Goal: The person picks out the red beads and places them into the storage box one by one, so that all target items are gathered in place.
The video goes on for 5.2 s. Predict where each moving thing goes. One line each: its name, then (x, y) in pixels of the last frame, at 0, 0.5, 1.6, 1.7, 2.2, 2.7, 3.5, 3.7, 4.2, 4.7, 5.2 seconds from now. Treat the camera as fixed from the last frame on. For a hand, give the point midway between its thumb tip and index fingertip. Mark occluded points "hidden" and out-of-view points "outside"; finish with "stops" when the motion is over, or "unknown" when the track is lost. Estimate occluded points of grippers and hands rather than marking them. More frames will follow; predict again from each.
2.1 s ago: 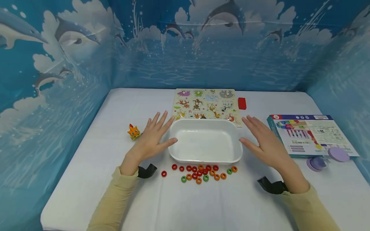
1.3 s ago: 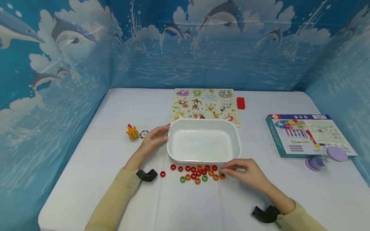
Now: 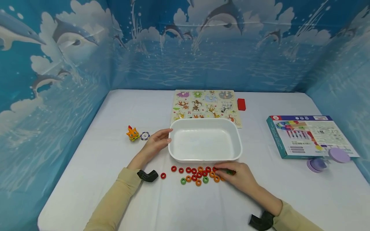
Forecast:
red ring bead: (215, 169) (216, 169) (185, 128) (182, 129) (180, 136) stops
red ring bead: (208, 169) (208, 169) (208, 169) (208, 169) (208, 169) (208, 169) (208, 169) (209, 169) (209, 169) (210, 170) (208, 160)
right hand: (221, 170) (222, 171) (191, 126) (188, 127) (185, 135) (192, 128) (214, 171) (213, 170) (213, 170) (214, 170) (213, 161)

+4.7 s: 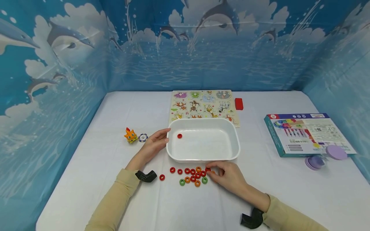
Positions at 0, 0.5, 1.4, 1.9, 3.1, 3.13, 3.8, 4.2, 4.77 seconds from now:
red ring bead: (208, 170) (205, 160) (184, 134) stops
red ring bead: (203, 174) (203, 174) (203, 174) (203, 174) (203, 174) (203, 174) (204, 173) (204, 162) (186, 128)
right hand: (212, 171) (210, 162) (189, 134) (189, 133) (210, 173) (210, 173) (209, 174) (211, 164) (193, 128)

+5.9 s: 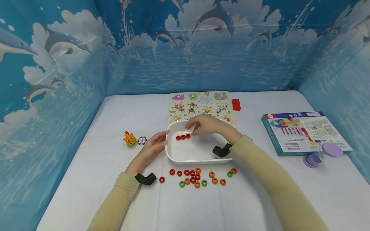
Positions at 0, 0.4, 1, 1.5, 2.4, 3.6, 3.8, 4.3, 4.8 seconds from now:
red ring bead: (198, 176) (198, 176) (198, 176) (197, 176) (201, 153) (192, 135) stops
right hand: (195, 132) (206, 153) (202, 176) (202, 176) (207, 154) (197, 135) (198, 135) (201, 129) (200, 163)

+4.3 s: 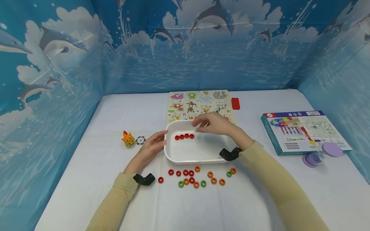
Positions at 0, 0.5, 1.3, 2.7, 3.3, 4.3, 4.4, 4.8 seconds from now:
red ring bead: (191, 173) (191, 173) (191, 172) (190, 126) (195, 135) stops
right hand: (200, 129) (199, 164) (194, 173) (196, 125) (199, 135) (198, 160) (196, 172) (193, 181)

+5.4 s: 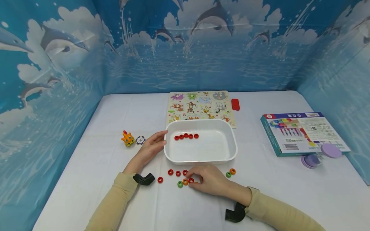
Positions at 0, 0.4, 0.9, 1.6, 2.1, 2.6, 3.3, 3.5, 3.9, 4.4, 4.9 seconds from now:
red ring bead: (191, 180) (191, 179) (187, 141) (178, 142) stops
red ring bead: (185, 173) (185, 173) (185, 173) (185, 173) (185, 173) (185, 173) (185, 173) (185, 173) (186, 174) (186, 177) (184, 141)
right hand: (193, 181) (193, 180) (191, 143) (182, 142) (182, 141) (188, 155) (189, 176) (189, 175) (190, 175) (191, 177) (190, 142)

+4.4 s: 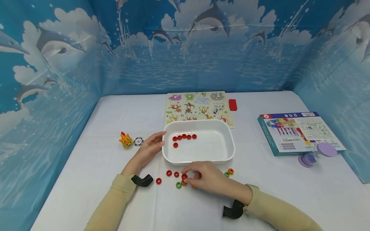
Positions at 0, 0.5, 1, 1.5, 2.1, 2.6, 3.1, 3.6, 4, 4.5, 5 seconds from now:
red ring bead: (184, 177) (182, 141) (177, 137) (180, 143) stops
right hand: (189, 178) (188, 143) (181, 137) (184, 143) (186, 136) (183, 168) (181, 177) stops

